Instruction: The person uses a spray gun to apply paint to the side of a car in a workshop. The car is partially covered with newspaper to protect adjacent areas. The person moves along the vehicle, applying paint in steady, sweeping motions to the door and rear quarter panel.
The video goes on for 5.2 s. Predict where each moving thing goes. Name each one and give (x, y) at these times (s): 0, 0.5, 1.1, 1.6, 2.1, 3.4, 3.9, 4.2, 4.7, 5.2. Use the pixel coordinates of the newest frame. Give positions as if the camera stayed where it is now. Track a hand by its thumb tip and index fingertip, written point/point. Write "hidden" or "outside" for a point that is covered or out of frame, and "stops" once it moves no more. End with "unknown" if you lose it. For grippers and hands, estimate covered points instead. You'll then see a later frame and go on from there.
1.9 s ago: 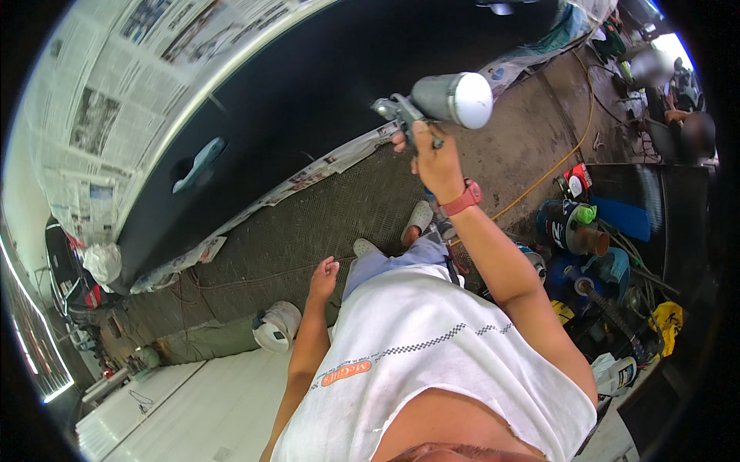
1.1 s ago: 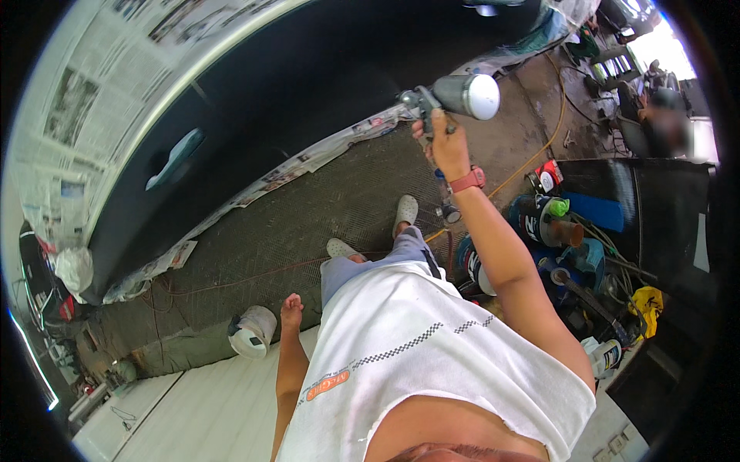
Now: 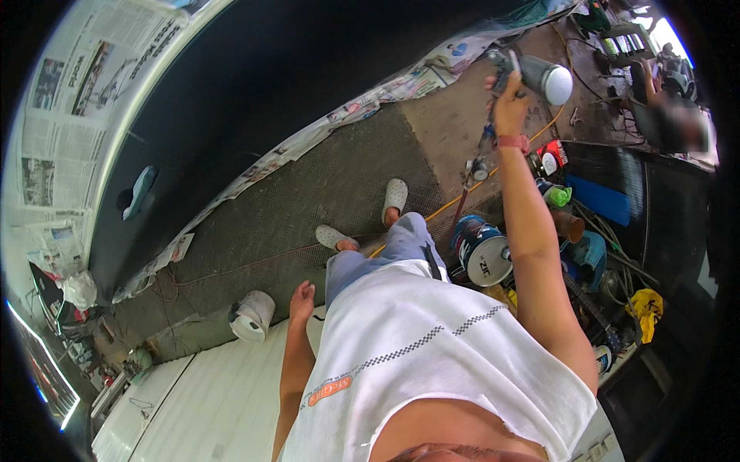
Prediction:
metal paint spray gun with cup: (530, 75) (316, 166) (393, 120) (511, 90) (382, 126) (530, 90) (347, 135) (281, 161) (444, 91) (546, 81)
left hand: (313, 287)/(306, 282) (289, 285)/(284, 280) (294, 299)/(290, 295) (312, 280)/(306, 273) (307, 297)/(301, 291) (313, 282)/(307, 276) (306, 291)/(300, 284) (301, 296)/(295, 290) (311, 288)/(305, 282) (314, 279)/(308, 273)
right hand: (512, 72)/(491, 82) (297, 196)/(297, 174) (374, 135)/(370, 134) (496, 86)/(480, 91) (364, 142)/(358, 147) (516, 82)/(497, 83) (331, 160)/(330, 160) (276, 188)/(280, 190) (429, 104)/(416, 116) (534, 71)/(513, 75)

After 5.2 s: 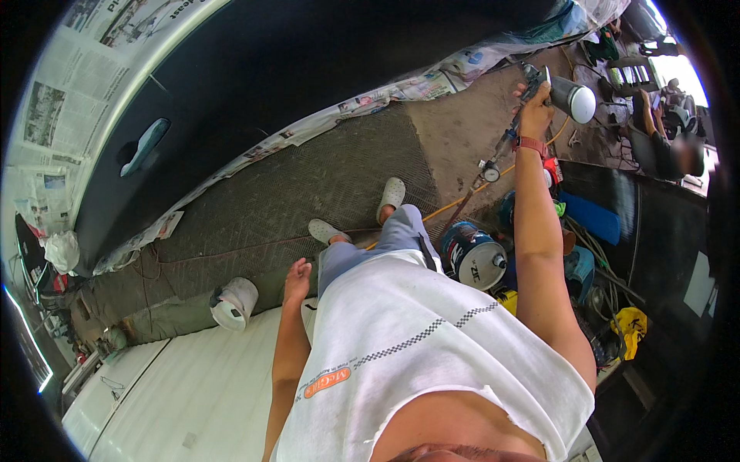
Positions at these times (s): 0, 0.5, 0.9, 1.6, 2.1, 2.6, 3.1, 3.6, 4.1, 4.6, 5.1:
metal paint spray gun with cup: (555, 91) (384, 97) (286, 114) (531, 76) (596, 69) (554, 54) (333, 77) (370, 39) (571, 61) (616, 62) (585, 34)
left hand: (309, 265)/(302, 259) (303, 272)/(298, 267) (295, 278)/(290, 275) (307, 258)/(303, 254) (312, 260)/(307, 257) (310, 259)/(305, 255) (295, 263)/(291, 260) (299, 269)/(294, 266) (309, 254)/(305, 251) (315, 254)/(310, 249) (312, 259)/(307, 254)
right hand: (546, 81)/(525, 83) (366, 117)/(358, 130) (278, 142)/(279, 146) (520, 80)/(499, 88) (586, 59)/(568, 62) (547, 52)/(522, 60) (311, 108)/(313, 117) (350, 62)/(340, 76) (564, 62)/(540, 65) (607, 49)/(587, 52) (581, 29)/(556, 31)

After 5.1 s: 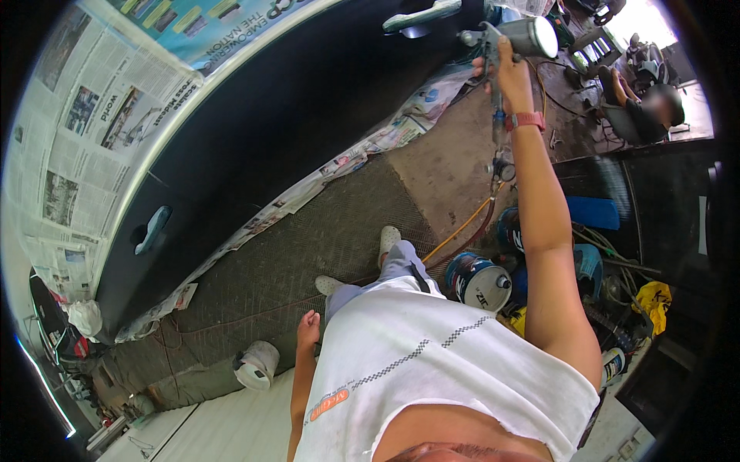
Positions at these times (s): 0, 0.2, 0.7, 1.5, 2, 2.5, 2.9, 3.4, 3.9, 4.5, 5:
metal paint spray gun with cup: (509, 39) (452, 54) (243, 156) (476, 53) (553, 52) (506, 103) (495, 126) (391, 176) (308, 228) (248, 265) (226, 275)
left hand: (318, 315)/(313, 310) (313, 313)/(309, 310) (300, 326)/(297, 323) (308, 312)/(303, 308) (311, 302)/(305, 299) (308, 307)/(302, 302) (322, 346)/(315, 342) (369, 384)/(364, 377) (354, 390)/(358, 384) (267, 370)/(267, 369) (262, 385)/(269, 385)
right hand: (502, 38)/(482, 49) (440, 59)/(423, 76) (230, 189)/(239, 191) (464, 57)/(444, 71) (544, 42)/(521, 50) (489, 110)/(475, 118) (480, 127)/(465, 137) (381, 197)/(373, 189) (309, 253)/(304, 240) (245, 280)/(252, 280) (224, 293)/(224, 279)

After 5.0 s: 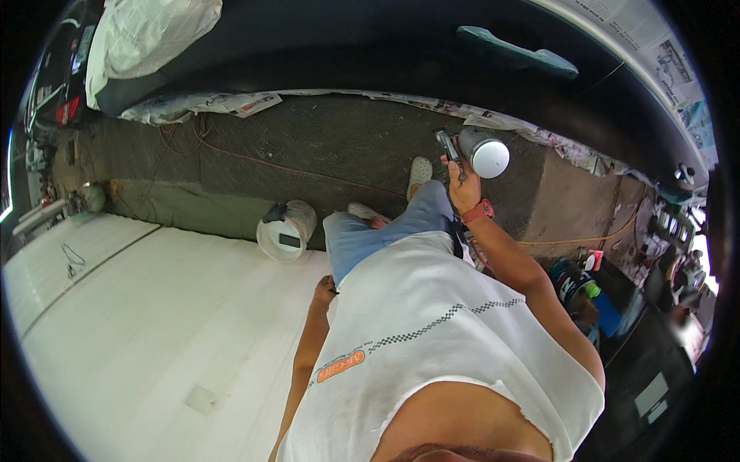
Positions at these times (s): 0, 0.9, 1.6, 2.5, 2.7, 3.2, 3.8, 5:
metal paint spray gun with cup: (472, 149) (322, 136) (408, 153) (443, 151) (481, 165) (455, 155) (302, 123) (485, 158)
left hand: (334, 273)/(335, 274) (281, 246)/(285, 212) (288, 250)/(291, 215) (292, 252)/(292, 224) (292, 251)/(292, 225) (291, 250)/(289, 232) (286, 250)/(283, 237) (305, 248)/(301, 237)
right hand: (449, 163)/(452, 146) (306, 145)/(312, 139) (386, 148)/(399, 143) (417, 148)/(424, 146) (462, 159)/(458, 157) (435, 150)/(426, 151) (285, 136)/(291, 134) (469, 152)/(456, 152)

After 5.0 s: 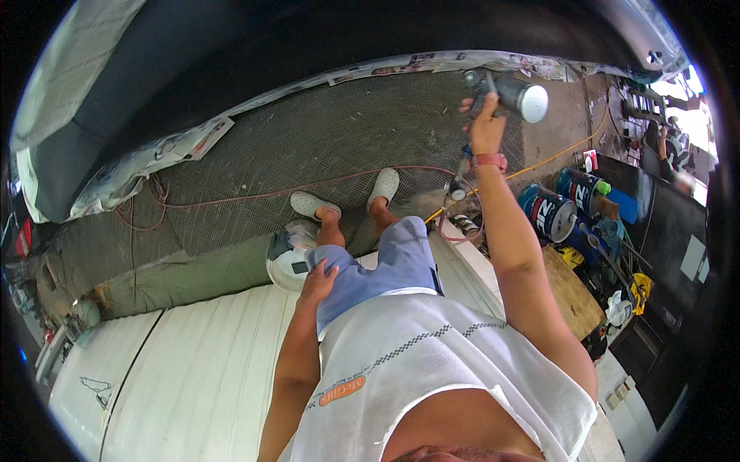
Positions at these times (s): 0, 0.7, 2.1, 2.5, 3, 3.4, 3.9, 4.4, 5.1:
metal paint spray gun with cup: (506, 95) (242, 133) (525, 95) (317, 103) (213, 123) (410, 88) (572, 103) (522, 85) (186, 132)
left hand: (336, 268)/(324, 258) (297, 283)/(289, 277) (377, 217)/(373, 203) (324, 175)/(332, 167) (264, 190)/(266, 180) (354, 192)/(351, 176) (292, 284)/(290, 284) (301, 261)/(294, 253) (268, 288)/(269, 285)
right hand: (491, 93)/(471, 99) (230, 159)/(238, 156) (513, 90)/(486, 94) (295, 129)/(297, 136) (204, 156)/(214, 157) (386, 102)/(373, 117) (562, 98)/(539, 100) (504, 84)/(478, 89) (176, 167)/(188, 160)

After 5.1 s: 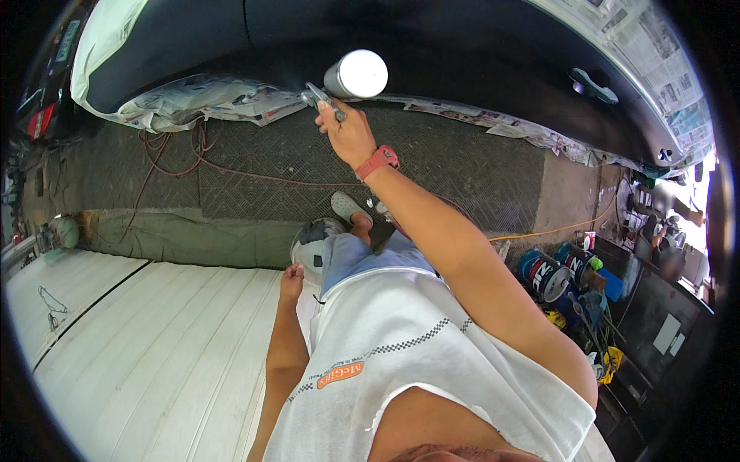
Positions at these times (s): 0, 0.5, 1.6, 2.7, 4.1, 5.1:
metal paint spray gun with cup: (343, 83) (509, 117) (592, 155) (450, 76) (582, 129) (514, 57)
left hand: (302, 265)/(299, 264) (319, 247)/(315, 244) (345, 249)/(341, 244) (309, 250)/(306, 248) (338, 242)/(334, 239) (310, 237)/(306, 235)
right hand: (324, 104)/(324, 106) (489, 124)/(475, 130) (584, 150)/(563, 147) (428, 90)/(412, 98) (573, 129)/(549, 127) (497, 64)/(468, 71)

